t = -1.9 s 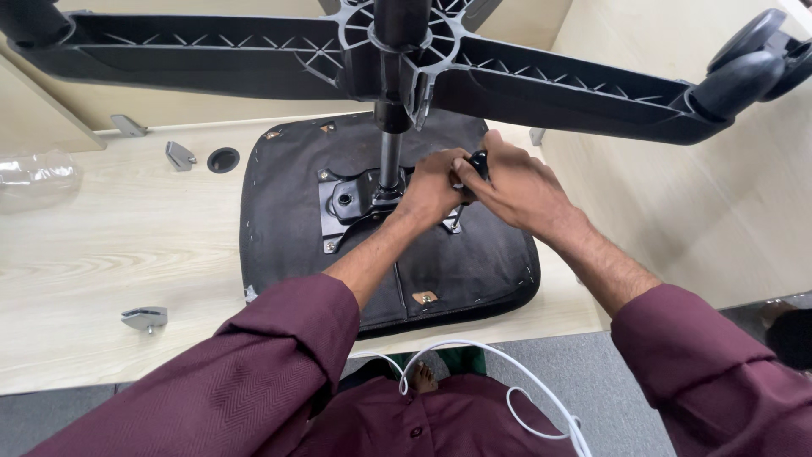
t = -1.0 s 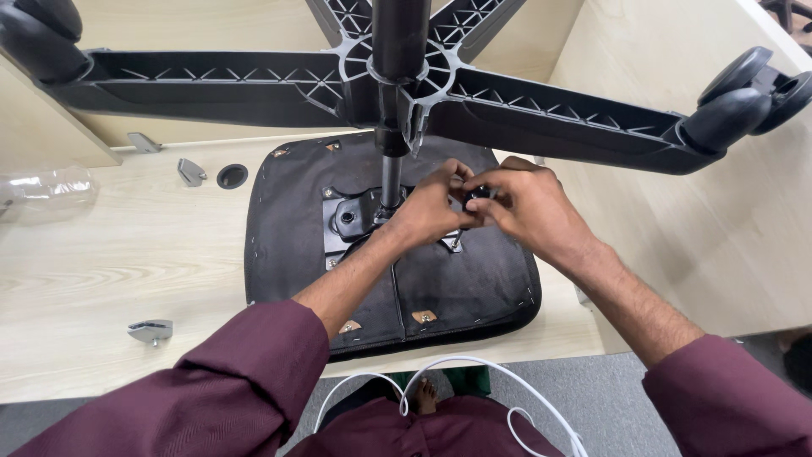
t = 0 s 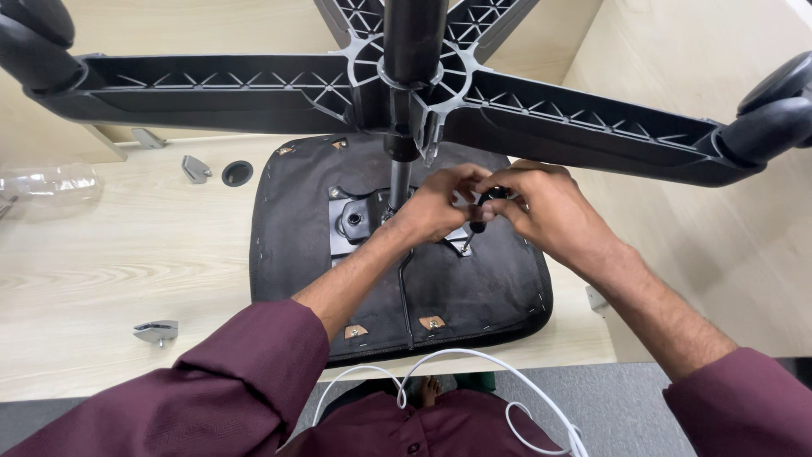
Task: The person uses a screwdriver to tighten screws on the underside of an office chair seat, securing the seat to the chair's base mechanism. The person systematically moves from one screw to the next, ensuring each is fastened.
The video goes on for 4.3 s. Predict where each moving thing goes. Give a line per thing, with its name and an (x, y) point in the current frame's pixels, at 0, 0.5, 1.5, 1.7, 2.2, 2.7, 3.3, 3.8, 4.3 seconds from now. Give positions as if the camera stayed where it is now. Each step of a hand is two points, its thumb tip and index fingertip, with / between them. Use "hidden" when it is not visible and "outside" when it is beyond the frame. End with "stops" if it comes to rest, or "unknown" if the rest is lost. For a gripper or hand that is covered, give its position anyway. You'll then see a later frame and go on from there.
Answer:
left hand: (497, 219)/(491, 186) (486, 211)/(488, 177) (486, 222)/(484, 181) (490, 224)/(490, 179) (478, 225)/(478, 181) (487, 228)/(482, 189) (485, 214)/(485, 165) (482, 214)/(472, 177) (483, 210)/(478, 166)
right hand: (483, 209)/(476, 188) (480, 199)/(476, 180) (473, 208)/(479, 188) (465, 208)/(485, 198) (467, 210)/(483, 189) (467, 209)/(497, 196) (471, 217)/(479, 190) (468, 212)/(465, 178) (469, 209)/(466, 181)

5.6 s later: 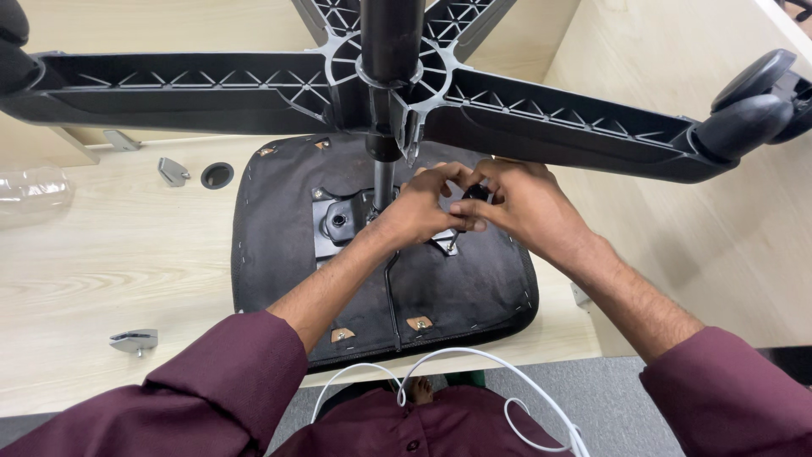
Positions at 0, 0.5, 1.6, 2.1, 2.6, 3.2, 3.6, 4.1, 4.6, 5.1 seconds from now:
left hand: (481, 232)/(468, 188) (480, 230)/(469, 174) (488, 233)/(474, 194) (482, 237)/(465, 193) (482, 235)/(471, 189) (483, 236)/(474, 193) (481, 223)/(475, 189) (486, 232)/(477, 184) (477, 223)/(477, 183) (470, 210)/(470, 180)

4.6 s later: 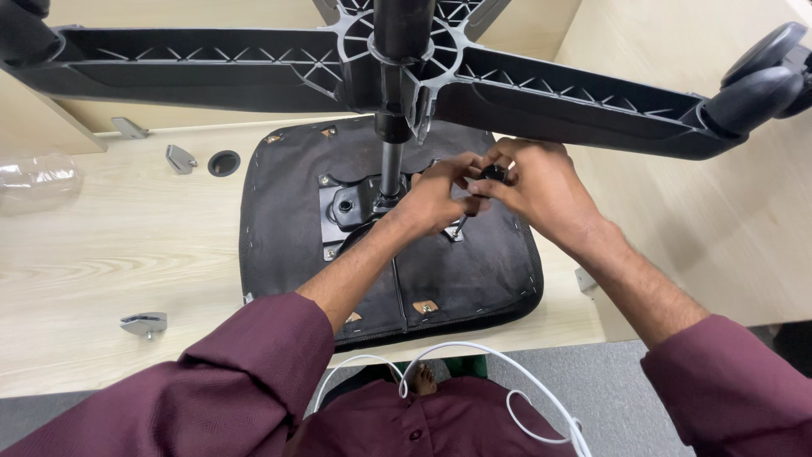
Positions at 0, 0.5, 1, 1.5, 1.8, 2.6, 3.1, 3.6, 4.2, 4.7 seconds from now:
black-handled screwdriver: (483, 184) (476, 190) (480, 187) (482, 188) (482, 189) (482, 185) (479, 185) (483, 198) stops
left hand: (485, 208)/(485, 168) (477, 195)/(478, 165) (475, 201)/(476, 174) (490, 204)/(480, 177) (493, 212)/(478, 182) (490, 208)/(471, 173) (492, 203)/(479, 170) (457, 211)/(466, 184) (443, 256)/(455, 234) (446, 252)/(450, 239)
right hand: (473, 189)/(488, 171) (479, 187)/(481, 164) (474, 192)/(483, 169) (475, 193)/(480, 171) (468, 202)/(492, 183) (474, 192)/(489, 170) (474, 186)/(495, 170) (481, 193)/(501, 173) (485, 162)/(522, 188) (481, 202)/(486, 180)

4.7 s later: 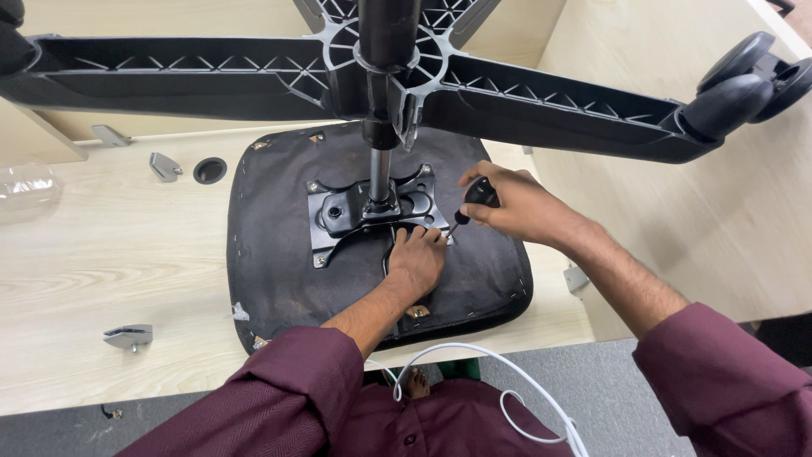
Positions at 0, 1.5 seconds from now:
black-handled screwdriver: (468, 207) (474, 233)
left hand: (434, 258)/(438, 245) (348, 325)/(312, 253)
right hand: (466, 209)/(471, 187) (472, 259)/(474, 239)

